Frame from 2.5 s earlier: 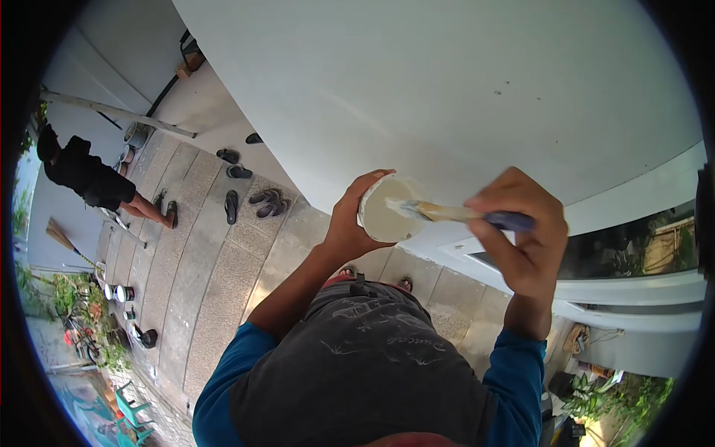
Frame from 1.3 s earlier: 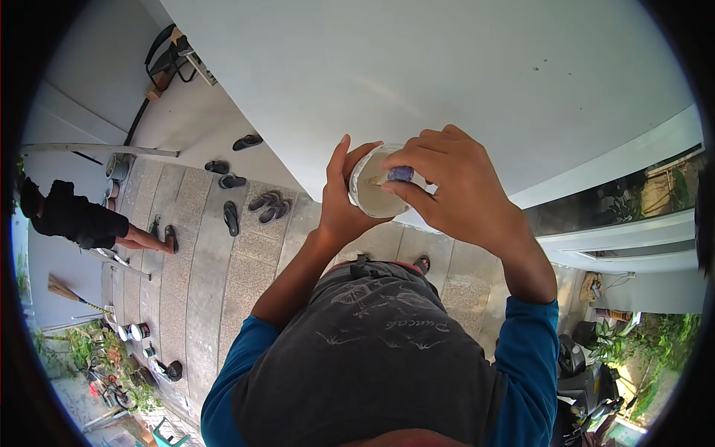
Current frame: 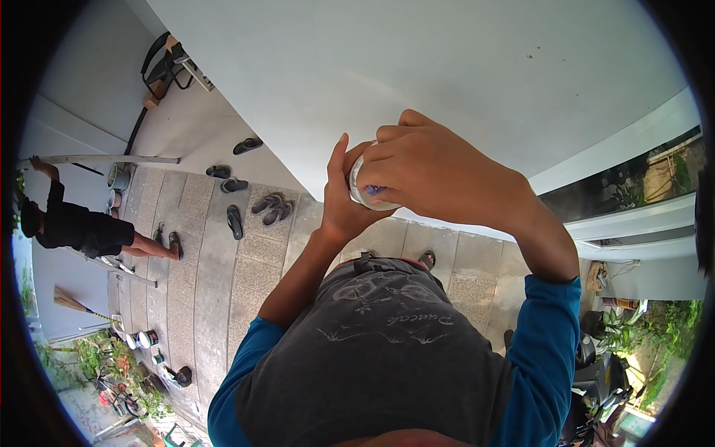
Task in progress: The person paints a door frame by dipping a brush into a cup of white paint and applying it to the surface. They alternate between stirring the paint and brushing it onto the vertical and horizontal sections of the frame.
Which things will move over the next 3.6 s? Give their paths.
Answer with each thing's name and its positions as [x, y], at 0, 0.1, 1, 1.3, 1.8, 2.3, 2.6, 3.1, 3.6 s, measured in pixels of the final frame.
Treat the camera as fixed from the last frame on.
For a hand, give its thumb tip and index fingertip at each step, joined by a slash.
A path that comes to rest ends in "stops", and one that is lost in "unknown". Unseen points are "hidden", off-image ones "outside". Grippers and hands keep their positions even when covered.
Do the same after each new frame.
plastic cup of white paint: [366, 182] [366, 183] [368, 181] [355, 184] [360, 188] [407, 194] [449, 189] [535, 189] [560, 196]
paintbrush with purple-tipped handle: [373, 189] [373, 188] [378, 184] [384, 175] [405, 160] [442, 194] [502, 195] [588, 175] hidden
left hand: [404, 207]/[344, 135] [403, 208]/[343, 136] [391, 212]/[327, 142] [379, 216]/[311, 149] [383, 221]/[316, 151] [422, 233]/[367, 151] [460, 227]/[413, 143] [539, 225]/[515, 140] [563, 233]/[552, 156]
right hand: [379, 190]/[376, 186] [382, 199]/[380, 191] [375, 188]/[384, 171] [393, 158]/[402, 146] [442, 130]/[441, 126] [449, 188]/[459, 174] [512, 184]/[521, 174] [621, 167]/[614, 165] unknown

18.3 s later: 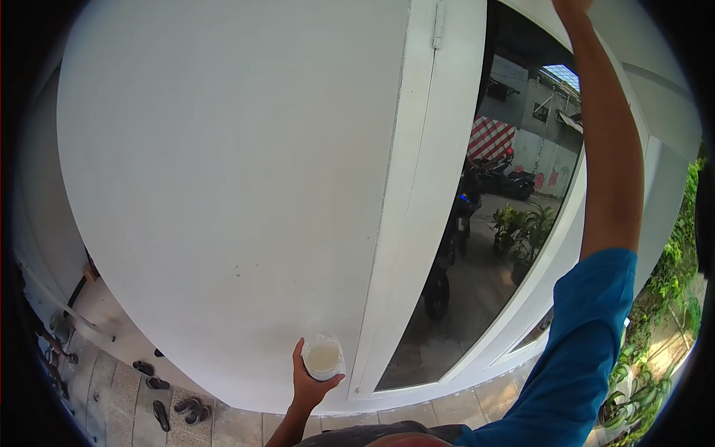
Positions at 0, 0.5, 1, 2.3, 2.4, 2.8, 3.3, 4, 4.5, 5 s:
plastic cup of white paint: hidden hidden [279, 382] [181, 400] [186, 396] [220, 386] [262, 383] [284, 380] [286, 378] [264, 380]
paintbrush with purple-tipped handle: hidden hidden [450, 269] [213, 337] [206, 342] [199, 374] [252, 374] [291, 363] [286, 374] [258, 376]

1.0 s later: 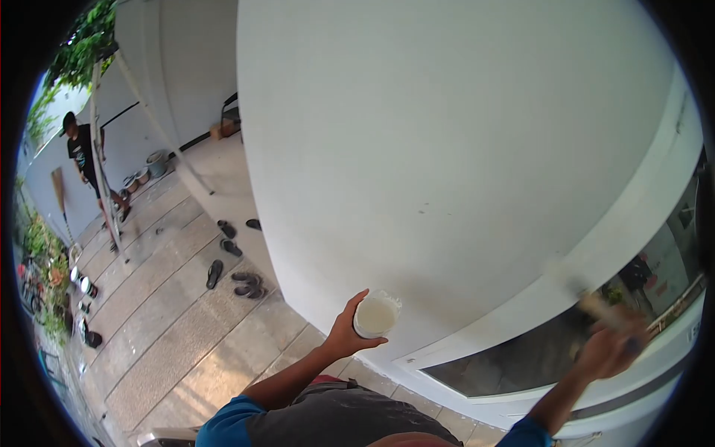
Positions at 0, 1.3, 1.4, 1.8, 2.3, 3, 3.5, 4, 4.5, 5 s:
plastic cup of white paint: [377, 314] [266, 279] [275, 278] [320, 289] [366, 308] [387, 317] [389, 316] [366, 305] [364, 317] [346, 315]
paintbrush with purple-tipped handle: [598, 306] [355, 242] [349, 243] [324, 271] [378, 298] [421, 308] [409, 315] [382, 303] [372, 325] [351, 322]
left hand: [387, 342]/[367, 291] [276, 302]/[260, 261] [284, 302]/[268, 258] [327, 313]/[311, 261] [373, 329]/[360, 277] [396, 341]/[371, 288] [394, 339]/[374, 287] [369, 330]/[359, 275] [360, 345]/[368, 289] [344, 343]/[347, 283]
right hand: [632, 324]/[641, 312] [386, 232]/[387, 226] [382, 230]/[384, 221] [328, 277]/[329, 264] [379, 305]/[381, 293] [428, 304]/[433, 295] [415, 312]/[421, 304] [384, 307]/[393, 298] [369, 323]/[380, 318] [350, 321]/[360, 317]

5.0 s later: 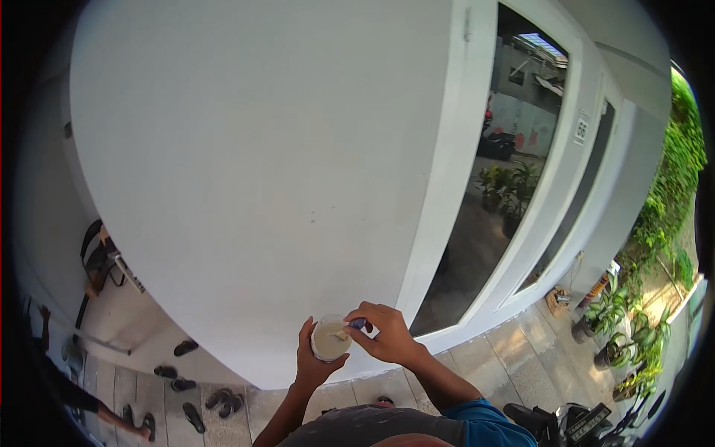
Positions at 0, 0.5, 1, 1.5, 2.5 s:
plastic cup of white paint: [331, 339] [306, 342] [305, 343] [320, 337] [331, 334]
paintbrush with purple-tipped handle: [346, 331] [321, 332] [329, 317] [346, 314] [494, 156]
left hand: [349, 357]/[311, 318] [326, 361]/[280, 325] [325, 361]/[280, 324] [338, 357]/[297, 317] [351, 353]/[313, 316]
right hand: [346, 331]/[348, 323] [327, 320]/[329, 312] [343, 294]/[345, 292] [362, 296]/[363, 291] [518, 162]/[509, 162]

